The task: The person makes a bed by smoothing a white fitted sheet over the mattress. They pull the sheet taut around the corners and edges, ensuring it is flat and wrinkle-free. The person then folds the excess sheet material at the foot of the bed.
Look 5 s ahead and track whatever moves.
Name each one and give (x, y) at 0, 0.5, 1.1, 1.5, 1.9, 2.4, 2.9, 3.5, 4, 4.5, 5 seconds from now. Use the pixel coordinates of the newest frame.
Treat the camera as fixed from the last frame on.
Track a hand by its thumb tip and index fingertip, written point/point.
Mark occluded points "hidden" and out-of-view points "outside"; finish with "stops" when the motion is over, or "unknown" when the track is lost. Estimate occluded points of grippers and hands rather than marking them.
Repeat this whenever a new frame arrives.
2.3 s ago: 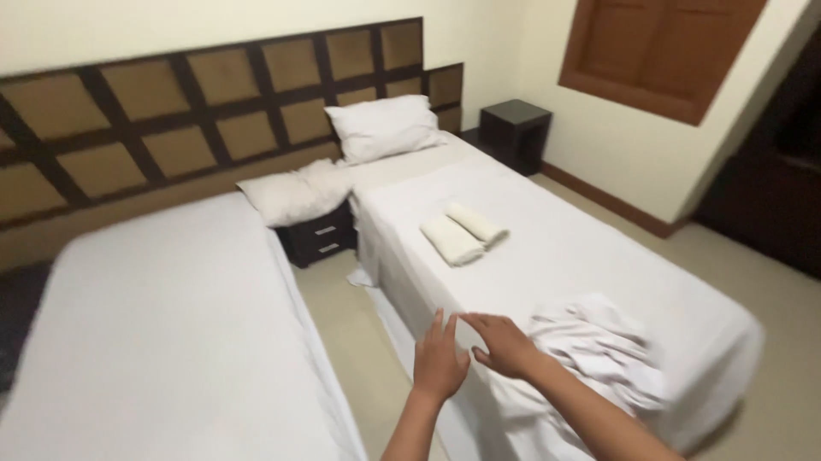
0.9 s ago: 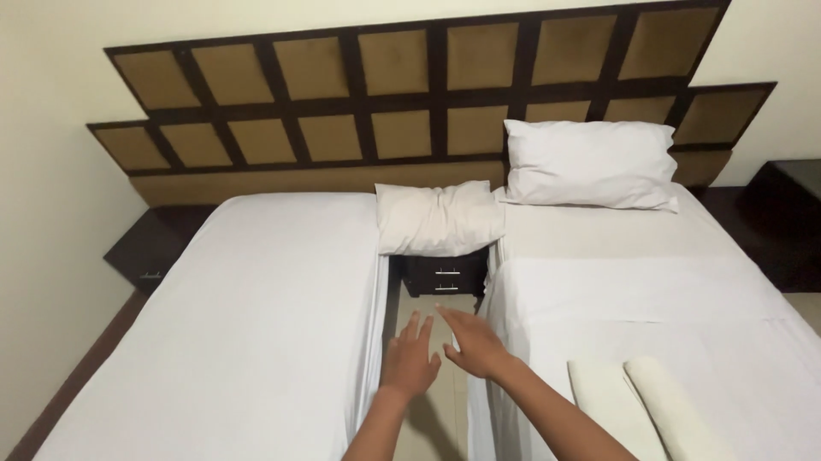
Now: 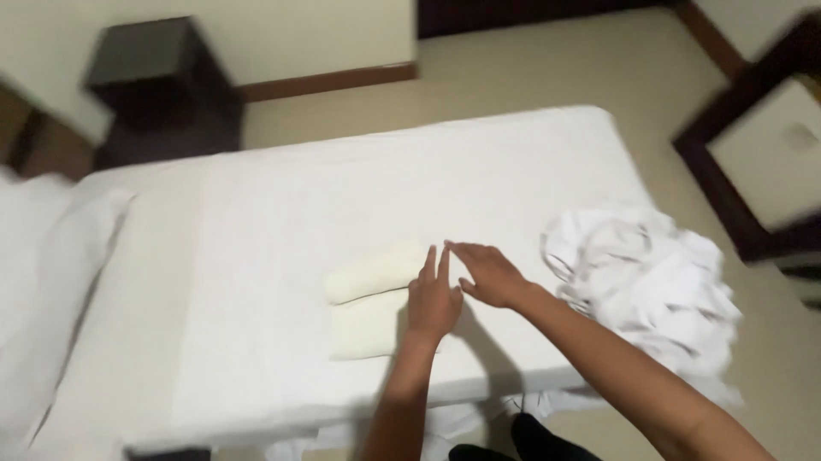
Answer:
white bed sheet: (641, 292) (641, 292) (641, 292) (545, 239) (557, 266) (555, 275) (563, 277) (551, 283) (551, 299) (543, 406) outside
left hand: (458, 293)/(442, 252) (546, 264)/(536, 228) (561, 251)/(545, 222) (533, 234)/(532, 228) (450, 268)/(439, 257) (547, 285)/(543, 266) (578, 236)/(547, 203) (502, 238)/(493, 224) (517, 385)/(501, 381) outside outside
right hand: (460, 285)/(446, 243) (558, 253)/(542, 215) (582, 232)/(572, 209) (584, 236)/(571, 211) (589, 242)/(575, 224) (577, 274)/(563, 250) (558, 216)/(552, 203) (541, 210)/(527, 203) (518, 337)/(513, 332) outside outside

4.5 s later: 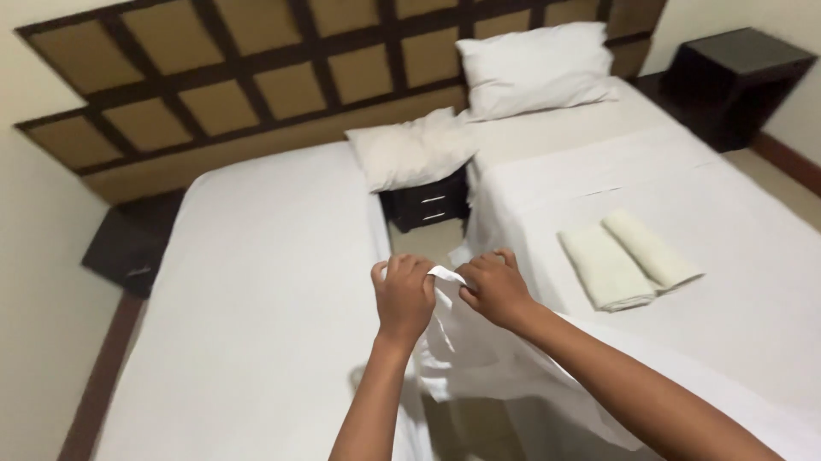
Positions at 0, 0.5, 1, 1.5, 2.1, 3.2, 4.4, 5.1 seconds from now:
white bed sheet: (539, 384) (392, 393) outside (308, 454) (377, 450) (369, 445) (400, 440) (427, 437)
left hand: (431, 274)/(434, 268) (174, 357)/(175, 353) (243, 361)/(245, 352) (222, 378)/(229, 373) (307, 342)/(305, 336) (322, 298)/(326, 290) (301, 292)/(287, 281) (373, 320)/(349, 300)
right hand: (466, 288)/(461, 277) (458, 253)/(451, 245) (273, 355)/(269, 344) (330, 309)/(320, 304) (335, 308)/(336, 307) (356, 300)/(342, 266) (421, 268)/(412, 262) (374, 295)/(369, 291)

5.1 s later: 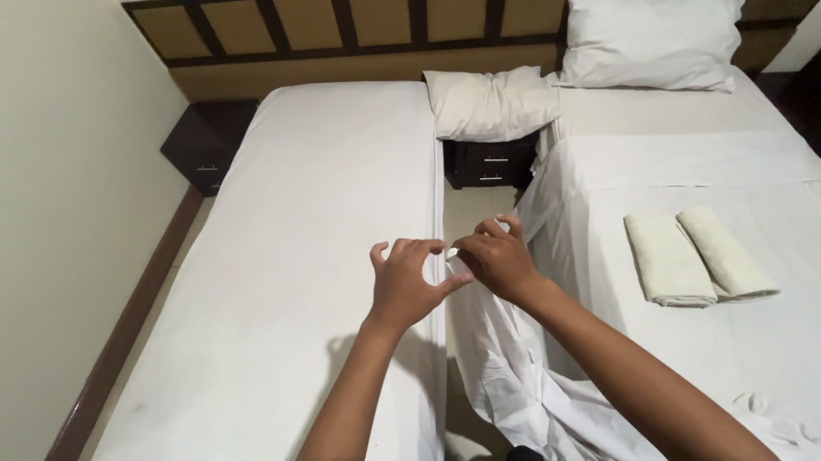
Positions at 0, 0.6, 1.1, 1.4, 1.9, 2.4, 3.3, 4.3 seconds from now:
white bed sheet: (539, 391) (468, 359) (502, 377) (497, 373) (504, 360) (685, 460) (597, 435) outside
left hand: (466, 276)/(444, 253) (285, 241)/(285, 238) (429, 285)/(417, 257) (399, 270)/(405, 260) (297, 257)/(304, 246) (555, 307)/(553, 288) (477, 262)/(485, 258) (517, 309)/(518, 303)
right hand: (462, 253)/(459, 248) (462, 267)/(464, 261) (431, 266)/(428, 263) (447, 279)/(441, 269) (591, 263)/(585, 260) (587, 292)/(576, 285) (466, 302)/(475, 295) (530, 314)/(518, 275)

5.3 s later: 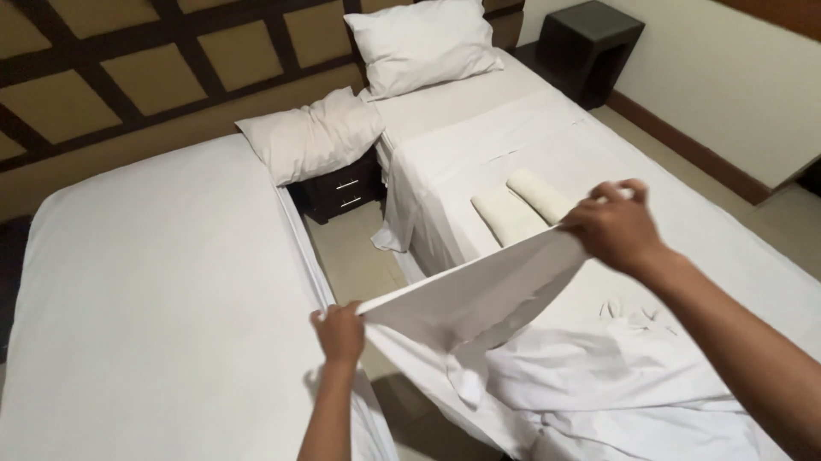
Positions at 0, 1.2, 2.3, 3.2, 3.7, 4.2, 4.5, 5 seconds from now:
white bed sheet: (564, 371) (569, 391) (561, 369) (361, 413) (389, 399) (409, 376) (410, 372) (404, 393)
left hand: (359, 314)/(361, 305) (366, 294)/(365, 290) (258, 313)/(254, 311) outside outside (365, 435)/(336, 420) (338, 436)/(335, 424) (324, 416)/(301, 392)
right hand: (569, 229)/(561, 227) (436, 252)/(440, 252) (499, 255)/(500, 255) (243, 395)/(237, 396) (300, 460)/(285, 458) (337, 435)/(310, 425) (342, 435)/(321, 414) (344, 396)/(332, 388)

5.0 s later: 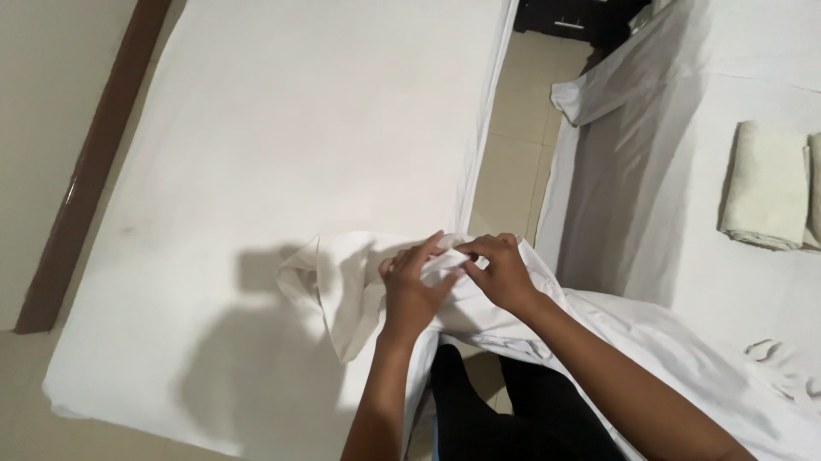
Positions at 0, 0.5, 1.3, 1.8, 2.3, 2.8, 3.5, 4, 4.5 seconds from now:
white bed sheet: (526, 314) (507, 317) (513, 321) (513, 306) (551, 354) (567, 325) (545, 320) (562, 338) (534, 318)
left hand: (445, 275)/(442, 241) (413, 214)/(418, 210) (473, 189)/(469, 187) (396, 184)/(408, 151) (514, 219)/(519, 209) (417, 184)/(414, 145) (360, 175)/(365, 166) (509, 237)/(511, 208) (342, 206)/(347, 194)
right hand: (463, 267)/(458, 253) (471, 232)/(470, 219) (489, 177)/(490, 169) (589, 210)/(586, 204) (544, 217)/(541, 213) (646, 223)/(643, 215) (643, 239)/(625, 233) (529, 227)/(521, 214) (635, 275)/(621, 271)

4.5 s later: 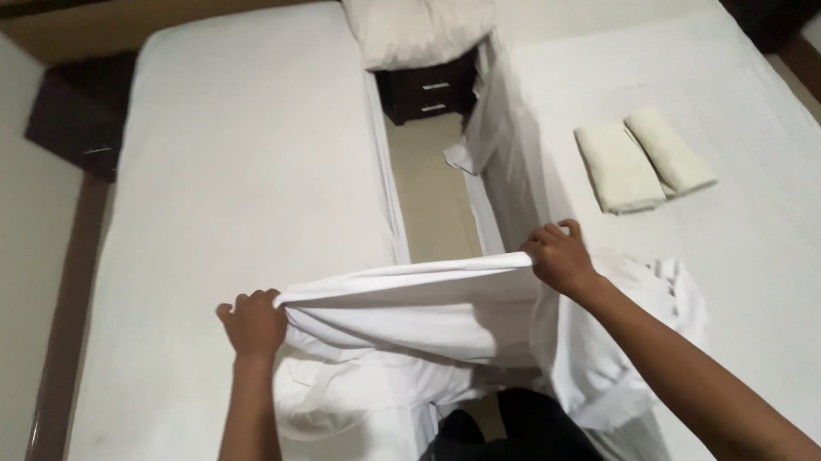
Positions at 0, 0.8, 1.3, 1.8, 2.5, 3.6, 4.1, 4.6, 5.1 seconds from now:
white bed sheet: (481, 327) (454, 348) (487, 375) (521, 394) (484, 427) outside outside outside outside
left hand: (281, 310)/(283, 298) (362, 282)/(370, 268) (542, 322)/(544, 294) (497, 319)/(503, 316) outside outside outside outside outside
right hand: (538, 252)/(527, 254) (569, 278)/(555, 274) (568, 298)/(552, 289) (609, 306)/(596, 297) (630, 376)/(617, 360) outside outside outside outside

